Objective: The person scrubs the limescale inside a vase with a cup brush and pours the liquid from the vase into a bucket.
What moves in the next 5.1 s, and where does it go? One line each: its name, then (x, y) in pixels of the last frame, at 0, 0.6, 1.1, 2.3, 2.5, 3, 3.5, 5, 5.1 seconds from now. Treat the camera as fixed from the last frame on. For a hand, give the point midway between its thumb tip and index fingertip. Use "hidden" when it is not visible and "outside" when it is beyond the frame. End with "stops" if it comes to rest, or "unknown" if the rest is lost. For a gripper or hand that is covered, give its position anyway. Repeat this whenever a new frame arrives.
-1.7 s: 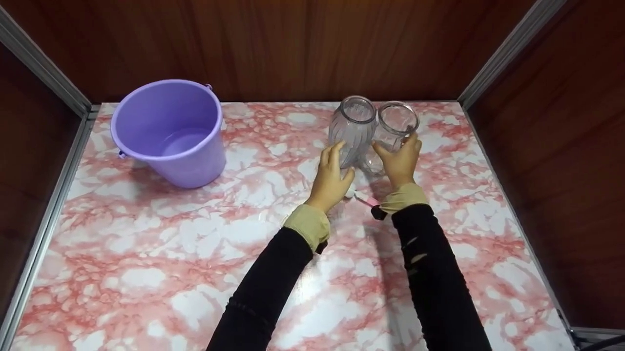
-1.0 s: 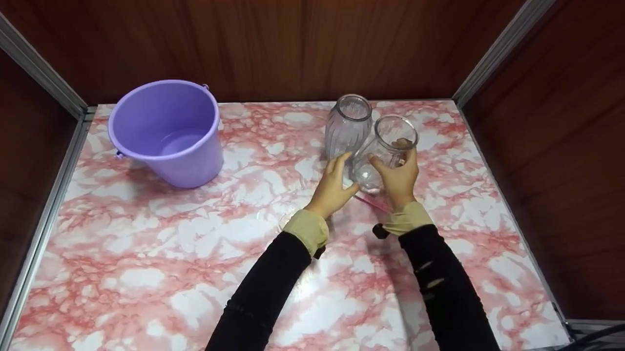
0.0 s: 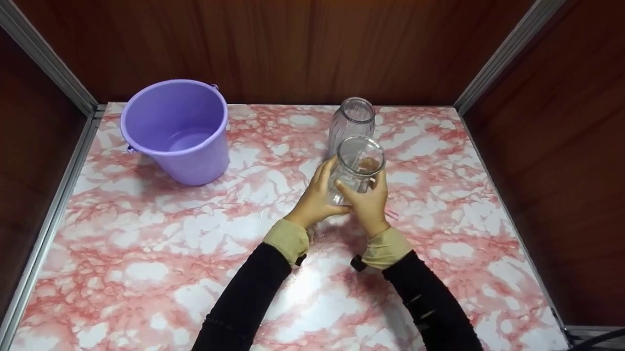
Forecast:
clear glass vase: (353, 173) (314, 181) (304, 185) stops
cup brush with pink handle and white sponge head: (387, 211) (387, 211) (387, 211) (387, 211) (387, 211) (352, 196) (347, 197) (339, 179) (338, 179)
left hand: (350, 180) (314, 185) (303, 188) stops
right hand: (358, 166) (317, 176) (304, 182) (354, 186) (372, 189) (382, 200) (380, 201) (408, 156) (408, 157)

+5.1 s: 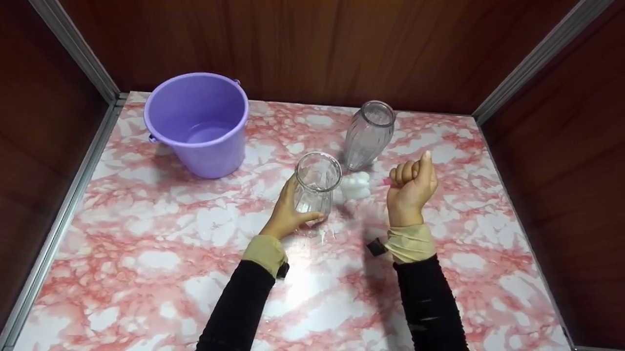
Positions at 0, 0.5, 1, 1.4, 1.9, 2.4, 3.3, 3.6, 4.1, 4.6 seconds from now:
cup brush with pink handle and white sponge head: (382, 182) (382, 163) (362, 163) (340, 172) (332, 172) (323, 180) (319, 183) (317, 184) stops
right hand: (428, 164) (439, 161) (420, 156) (379, 155) (367, 154) (336, 155) (323, 166) (319, 170) (313, 167) (307, 172)

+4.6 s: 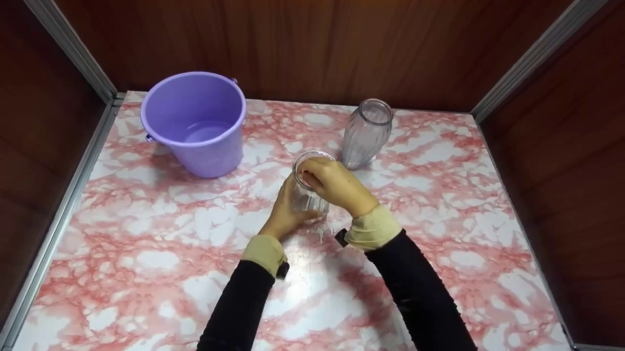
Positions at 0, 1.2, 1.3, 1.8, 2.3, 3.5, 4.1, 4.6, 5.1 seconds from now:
right hand: (305, 171) (310, 165) (310, 165) (307, 166) (308, 164) (311, 158) stops

